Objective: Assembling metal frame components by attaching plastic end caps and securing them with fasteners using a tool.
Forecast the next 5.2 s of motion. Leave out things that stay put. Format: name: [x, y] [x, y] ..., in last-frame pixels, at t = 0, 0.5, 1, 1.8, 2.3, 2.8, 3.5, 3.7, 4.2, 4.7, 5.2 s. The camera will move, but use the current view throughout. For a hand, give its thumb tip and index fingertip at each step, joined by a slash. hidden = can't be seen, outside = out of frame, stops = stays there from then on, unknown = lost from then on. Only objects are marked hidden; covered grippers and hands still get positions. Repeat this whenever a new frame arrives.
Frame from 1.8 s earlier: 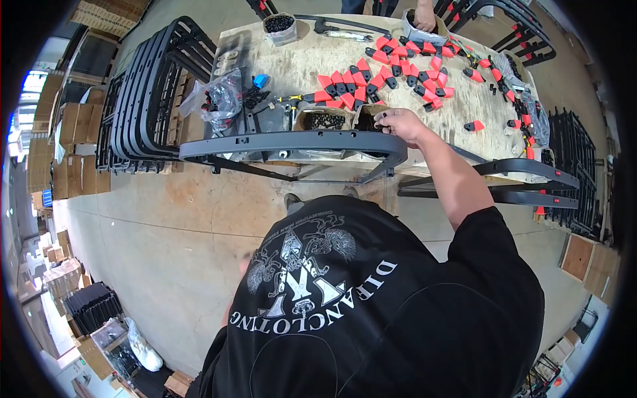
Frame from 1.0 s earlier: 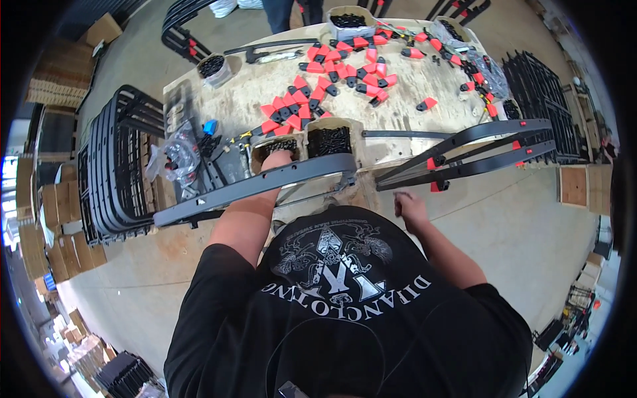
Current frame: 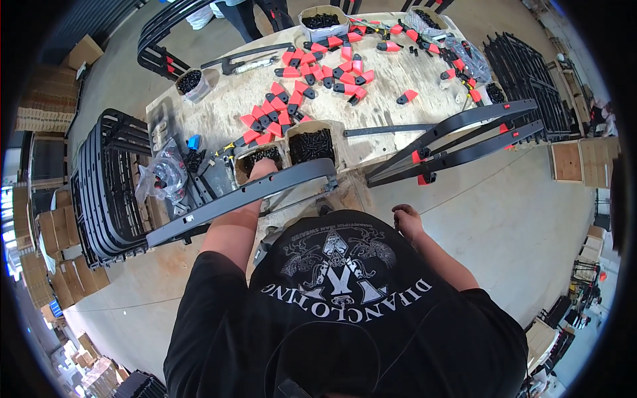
red and black plastic end cap: hidden hidden hidden [250, 123] [245, 171] [249, 201] [275, 228] [275, 231] [314, 215] [336, 211] [336, 205]
handful of black bolts: [397, 218] [381, 210] [341, 209] [369, 214] [383, 217] [373, 211] [347, 220] [344, 220] [360, 212] [356, 208] [361, 194]
left hand: [276, 172]/[272, 171] [283, 178]/[280, 179] [287, 182]/[280, 176] [259, 139]/[244, 133] [239, 156]/[249, 157] [243, 184]/[252, 188] [270, 219]/[276, 221] [270, 224]/[273, 224] [311, 213]/[316, 211] [337, 203]/[340, 206] [346, 204]/[341, 202]
right hand: [396, 214]/[392, 210] [378, 198]/[374, 198] [337, 202]/[332, 208] [392, 223]/[389, 225] [380, 208]/[379, 211] [372, 203]/[364, 202] [348, 214]/[341, 212] [343, 213]/[333, 213] [353, 206]/[352, 204] [348, 202]/[341, 199] [353, 181]/[346, 185]

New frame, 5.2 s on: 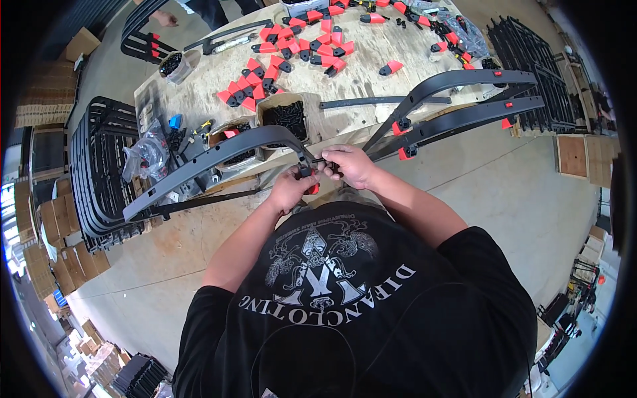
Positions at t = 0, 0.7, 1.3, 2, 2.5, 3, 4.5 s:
red and black plastic end cap: [309, 179] [309, 171] [308, 169] [304, 162] stops
handful of black bolts: [333, 167] [327, 161] [323, 161] [324, 159] [317, 179] hidden hidden
left hand: [318, 178]/[315, 177] [315, 168]/[314, 166] [310, 167]/[313, 161] [305, 167]/[306, 163] [308, 180]/[308, 169] [289, 160]/[292, 163] [299, 161]/[300, 166]
right hand: [325, 153]/[318, 157] [317, 148]/[316, 151] [313, 147]/[314, 154] [319, 141]/[312, 155] [315, 150]/[300, 167] [309, 157]/[311, 160] [308, 159]/[315, 153]

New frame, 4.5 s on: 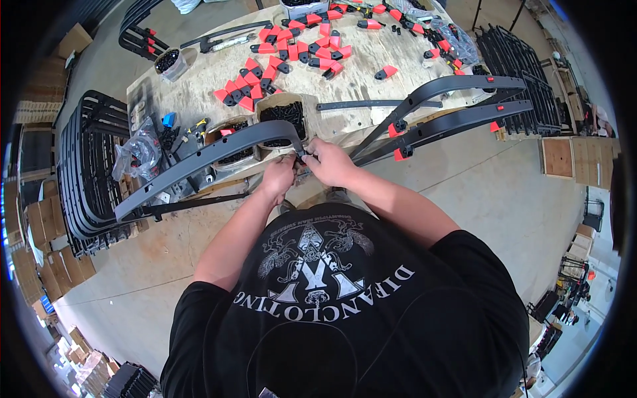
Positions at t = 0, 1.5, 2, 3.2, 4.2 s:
red and black plastic end cap: [227, 132] [266, 160] [302, 211] [186, 226] [192, 220]
left hand: [296, 161]/[297, 166] [262, 177]/[260, 159] [276, 245]/[271, 231] [162, 226]/[166, 228] [166, 228]/[169, 216]
right hand: [306, 159]/[312, 153] [327, 193]/[324, 203] [302, 198]/[271, 214] [178, 237]/[183, 229] [187, 234]/[189, 227]

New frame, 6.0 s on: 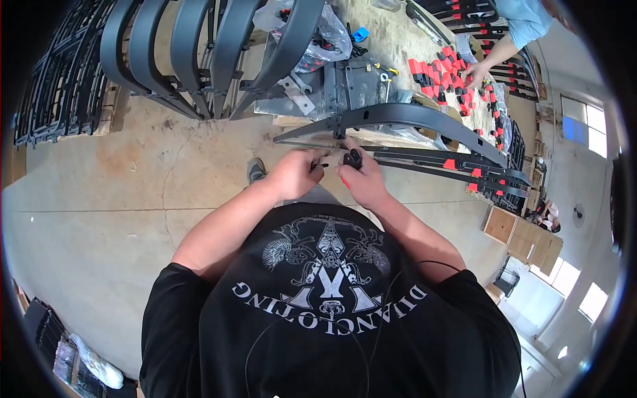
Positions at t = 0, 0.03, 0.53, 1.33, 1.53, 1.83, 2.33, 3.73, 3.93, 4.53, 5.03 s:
red and black plastic end cap: [350, 166] [351, 166] [351, 172] [412, 154] [421, 154] [422, 145] hidden [412, 112] stops
long flat metal bar: [485, 156] [485, 156] [485, 156] [485, 156] [485, 156] [485, 156] [485, 156] [481, 155] [478, 148] [537, 163] [549, 201]
short bent metal tool: hidden hidden hidden hidden hidden hidden hidden [344, 136] [338, 146] [343, 158] [307, 179]
left hand: [319, 169]/[327, 148] [318, 170]/[325, 151] [318, 173]/[321, 173] [416, 145]/[414, 148] [423, 147]/[420, 150] [428, 158]/[427, 148] [403, 157]/[398, 152] [348, 125]/[343, 123] [342, 152]/[337, 151] [336, 172]/[337, 168] [317, 187]/[304, 189]
right hand: [338, 169]/[346, 142] [338, 169]/[344, 142] [353, 164]/[346, 165] [424, 147]/[417, 150] [439, 142]/[431, 146] [441, 133]/[436, 137] [437, 105]/[429, 115] [457, 132]/[451, 139] [455, 128]/[450, 136] [502, 159]/[501, 155] [487, 204]/[485, 214]

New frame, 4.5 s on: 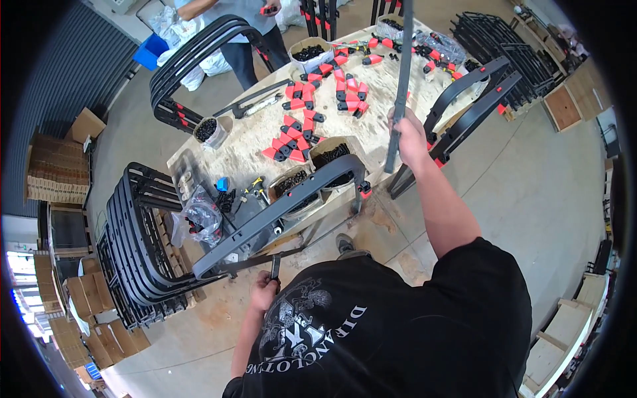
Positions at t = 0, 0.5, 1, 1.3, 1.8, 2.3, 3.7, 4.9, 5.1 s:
long flat metal bar: [404, 75] [303, 200] [243, 276] [229, 271] [225, 259] [226, 260] [219, 283] [196, 278] [187, 263]
short bent metal tool: [275, 271] [266, 296] [230, 302] [216, 295] [212, 290] [210, 291] [208, 284] [248, 280] [245, 282]
black U-shaped metal frame: [281, 207] [281, 207] [281, 207] [281, 207] [281, 207] [281, 207] [267, 197] [275, 177] [279, 184]
left hand: [275, 283]/[275, 280] [273, 298]/[272, 301] [230, 301]/[234, 299] [213, 293]/[219, 291] [212, 283]/[216, 284] [208, 284]/[211, 285] [208, 280]/[211, 277] [250, 280]/[252, 280] [248, 282]/[251, 281]
right hand: [397, 120]/[392, 119] [334, 247]/[346, 257] [306, 303]/[316, 309] [291, 301]/[301, 303] [282, 289]/[293, 288] [284, 289]/[292, 288] [260, 295]/[271, 285] [220, 293]/[226, 282] [216, 283]/[218, 271]

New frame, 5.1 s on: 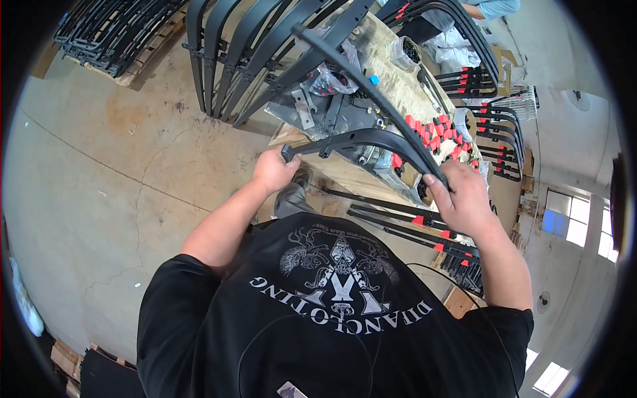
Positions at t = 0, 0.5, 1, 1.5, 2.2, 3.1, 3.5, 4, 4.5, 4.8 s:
long flat metal bar: [381, 101] [413, 106] [439, 102] [400, 110] [365, 140] [350, 143] [355, 140] [356, 143] [351, 149] [349, 146]
short bent metal tool: [291, 152] [304, 164] [301, 166] [280, 151] [281, 136] [295, 148] [288, 128] [293, 129] stops
black U-shaped metal frame: [403, 147] [401, 149] [407, 161] [402, 150] [415, 165] [416, 166] [415, 162] [417, 166] [413, 163] [411, 157]
left hand: [300, 158]/[293, 157] [317, 170]/[316, 151] [314, 171]/[313, 157] [297, 152]/[293, 150] [296, 136]/[293, 136] [310, 155]/[307, 157] [301, 133]/[299, 135] [306, 133]/[303, 134] [308, 132]/[306, 133] [309, 132]/[308, 133]
right hand: [428, 182]/[442, 182] [431, 181]/[438, 186] [453, 183]/[454, 177] [432, 209]/[428, 204] [417, 222]/[418, 221] [414, 215]/[422, 215] [417, 214]/[422, 216] [416, 217]/[422, 219] [416, 213]/[425, 215] [416, 203]/[426, 203]

